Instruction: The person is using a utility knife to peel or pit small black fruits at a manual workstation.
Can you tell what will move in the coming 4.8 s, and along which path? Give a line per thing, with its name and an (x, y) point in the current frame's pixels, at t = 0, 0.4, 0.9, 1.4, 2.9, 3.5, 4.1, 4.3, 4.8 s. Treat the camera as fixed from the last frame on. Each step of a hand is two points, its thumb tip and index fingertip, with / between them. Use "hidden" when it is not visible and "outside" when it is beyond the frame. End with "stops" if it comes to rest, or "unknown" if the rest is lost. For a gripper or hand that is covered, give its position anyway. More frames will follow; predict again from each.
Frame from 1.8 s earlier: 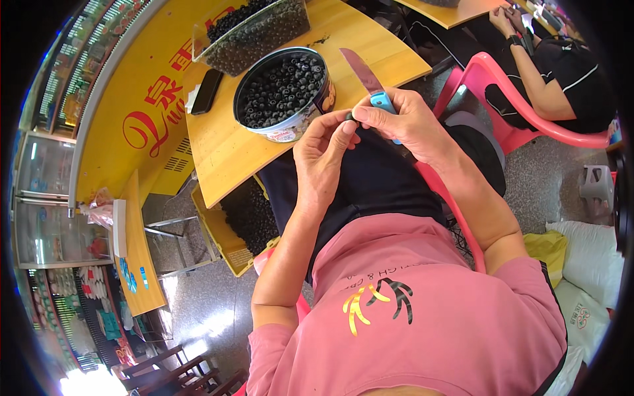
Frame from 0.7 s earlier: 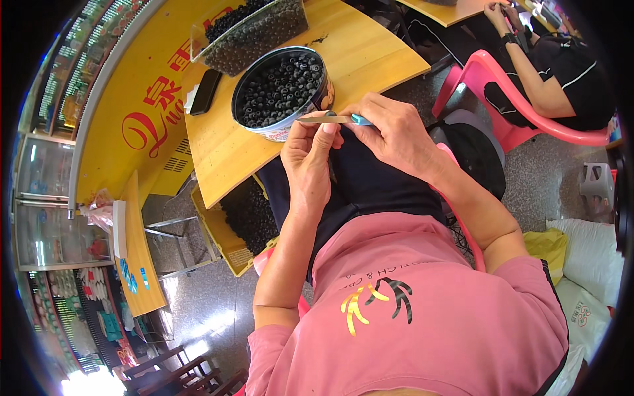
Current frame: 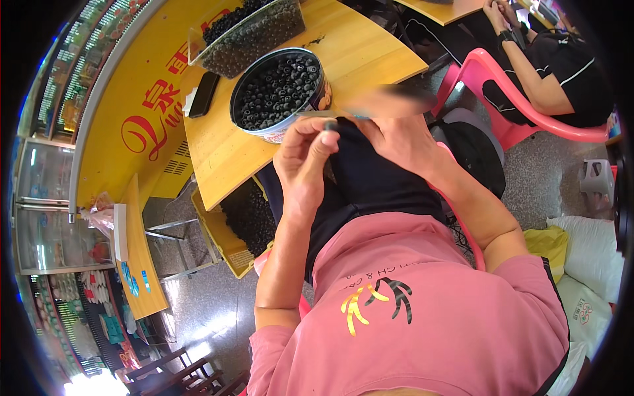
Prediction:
blue-handled knife: (355, 113) (352, 109) (370, 95) (373, 93) (361, 98) (361, 102) (344, 123) (344, 121) (367, 95)
small black fruit: (331, 127) (336, 129) (211, 150) hidden hidden hidden hidden hidden hidden
small black fruit: hidden hidden hidden hidden (338, 117) (338, 125) (323, 119) (323, 118) (335, 131)
left hand: (330, 131)/(328, 121) (340, 137)/(335, 127) (213, 156)/(208, 152) (216, 126)/(215, 119) (339, 127)/(332, 110) (340, 134)/(338, 119) (323, 130)/(324, 120) (324, 130)/(324, 119) (334, 138)/(335, 125)
right hand: (358, 118)/(354, 107) (343, 124)/(351, 123) (357, 109)/(358, 115) (360, 103)/(361, 113) (345, 121)/(344, 115) (347, 118)/(346, 121) (348, 127)/(350, 115) (352, 126)/(350, 114) (362, 101)/(365, 95)

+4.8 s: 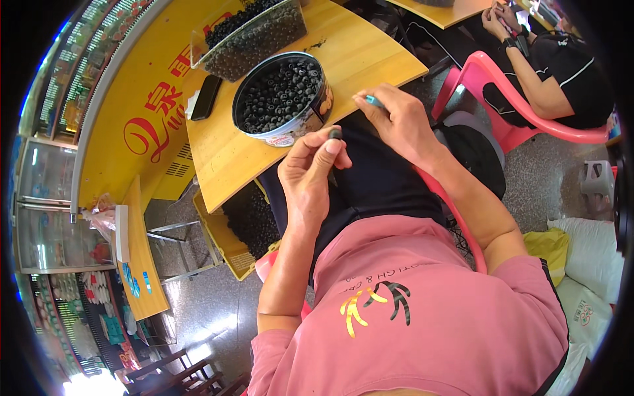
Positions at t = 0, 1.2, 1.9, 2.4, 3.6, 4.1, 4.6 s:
blue-handled knife: (367, 98) (372, 93) (371, 90) (356, 111) (354, 108) (342, 128) (355, 116)
small black fruit: hidden hidden hidden (328, 123) (334, 132) (323, 130) (345, 158)
left hand: (334, 141)/(335, 128) (166, 186)/(160, 186) (281, 111)/(279, 103) (324, 129)/(320, 115) (331, 140)/(333, 131) (323, 138)/(323, 132) (345, 161)/(346, 150)
right hand: (361, 104)/(365, 98) (359, 105)/(357, 106) (361, 103)/(361, 106) (343, 126)/(344, 124) (346, 123)/(344, 125) (347, 133)/(346, 120) (353, 119)/(357, 111)

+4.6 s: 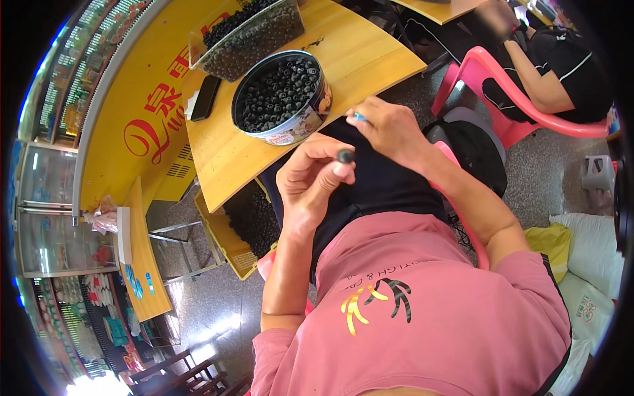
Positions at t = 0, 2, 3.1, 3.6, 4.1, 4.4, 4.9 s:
blue-handled knife: (355, 115) (369, 94) (372, 88) (371, 90) (355, 107) (347, 118) (348, 116)
small black fruit: hidden hidden (347, 109) (345, 114) (328, 114) stops
left hand: (345, 159)/(345, 148) (291, 90)/(286, 82) (346, 117)/(340, 104) (346, 121)/(343, 108) (331, 120)/(331, 113) stops
right hand: (353, 117)/(357, 109) (359, 104)/(359, 103) (356, 106)/(352, 109) (355, 112)/(352, 114) (352, 114)/(356, 107) (352, 122)/(355, 114) (354, 121)/(355, 112)

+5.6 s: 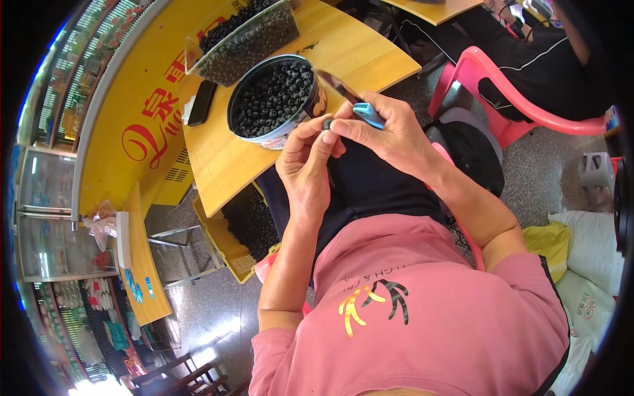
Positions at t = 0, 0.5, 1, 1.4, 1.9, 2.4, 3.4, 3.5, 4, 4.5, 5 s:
blue-handled knife: (357, 103) (348, 113) (363, 101) (366, 99) (362, 99) (362, 100) (360, 102) stops
small black fruit: (328, 124) (322, 138) hidden hidden hidden hidden hidden hidden hidden hidden hidden
small black fruit: hidden hidden hidden hidden hidden hidden (327, 113) (335, 115) (335, 121) (329, 124) (337, 128)
left hand: (330, 133)/(327, 118) (321, 146)/(318, 130) (178, 197)/(170, 195) (241, 118)/(239, 111) (253, 117)/(254, 116) (262, 121)/(260, 119) (326, 116)/(320, 104) (334, 120)/(328, 108) (340, 129)/(331, 118) (328, 129)/(327, 121) (338, 135)/(339, 129)
right hand: (342, 121)/(346, 120) (334, 129)/(336, 138) (349, 115)/(350, 120) (353, 112)/(353, 118) (350, 113)/(350, 119) (350, 114)/(351, 120) (348, 110)/(342, 126) (349, 108)/(342, 128) (344, 111)/(346, 127) (341, 122)/(340, 123) (342, 119)/(345, 127)

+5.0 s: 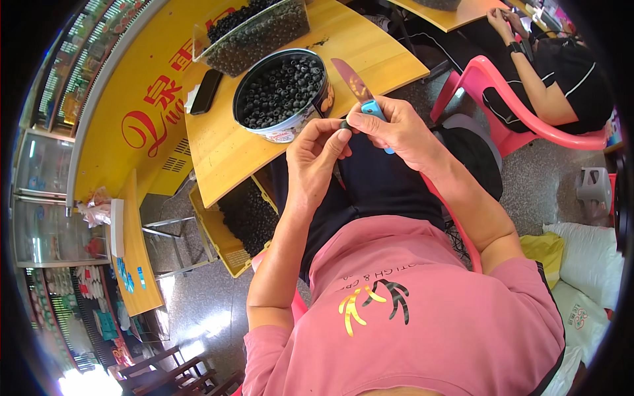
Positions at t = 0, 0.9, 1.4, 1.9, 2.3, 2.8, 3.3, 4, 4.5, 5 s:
blue-handled knife: (368, 101) (360, 108) (361, 108) (357, 115) (341, 141) (340, 140) (338, 141) (365, 114) (360, 118) (367, 108)
small black fruit: (346, 125) (333, 130) (339, 133) (335, 146) (324, 151) (321, 142) (319, 141) (229, 186) hidden hidden
left hand: (346, 132)/(346, 126) (332, 136)/(331, 129) (344, 142)/(340, 134) (335, 154)/(331, 143) (327, 157)/(324, 149) (322, 148)/(319, 139) (320, 149)/(317, 140) (235, 191)/(227, 187) (188, 181)/(181, 174) (260, 101)/(256, 96)
right hand: (352, 116)/(353, 124) (349, 128)/(345, 126) (348, 128)/(345, 127) (345, 137)/(344, 140) (336, 149)/(340, 140) (349, 144)/(344, 130) (348, 140)/(343, 127) (363, 118)/(361, 111) (360, 123)/(360, 115) (368, 113)/(369, 105)

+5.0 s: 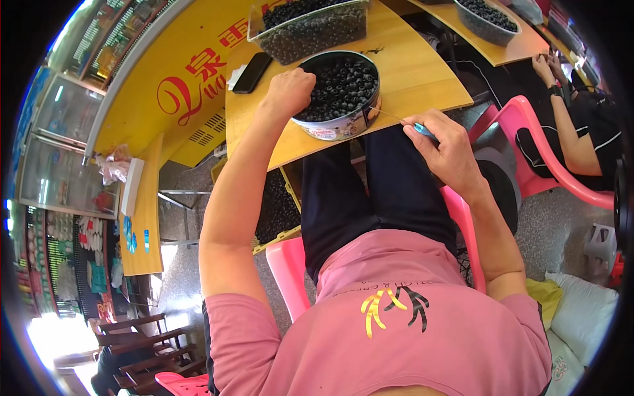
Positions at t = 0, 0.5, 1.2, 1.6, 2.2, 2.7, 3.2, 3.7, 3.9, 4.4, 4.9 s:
blue-handled knife: (413, 125) (409, 125) (410, 121) (415, 118) (400, 132) (393, 134) (395, 134) (407, 121) (413, 122) (409, 121) (393, 135)
small black fruit: hidden hidden (388, 134) (394, 136) (377, 127) (378, 128) (380, 128) (384, 138) (386, 136) (390, 137) (380, 130)
left hand: (306, 94)/(304, 88) (332, 97)/(330, 92) (378, 137)/(379, 133) (391, 138)/(394, 130) (376, 135)/(377, 125) (378, 139)/(377, 130) (379, 138)/(377, 132) (384, 147)/(384, 138) (385, 145)/(386, 132) (389, 145)/(387, 135) (379, 137)/(376, 129)
right hand: (413, 129)/(415, 122) (408, 133)/(409, 125) (399, 132)/(396, 133) (400, 131)/(398, 132) (397, 137)/(401, 131) (400, 141)/(403, 132) (399, 138)/(402, 131) (402, 129)/(407, 125) (400, 136)/(401, 127) (401, 133)/(404, 125) (400, 140)/(404, 132)

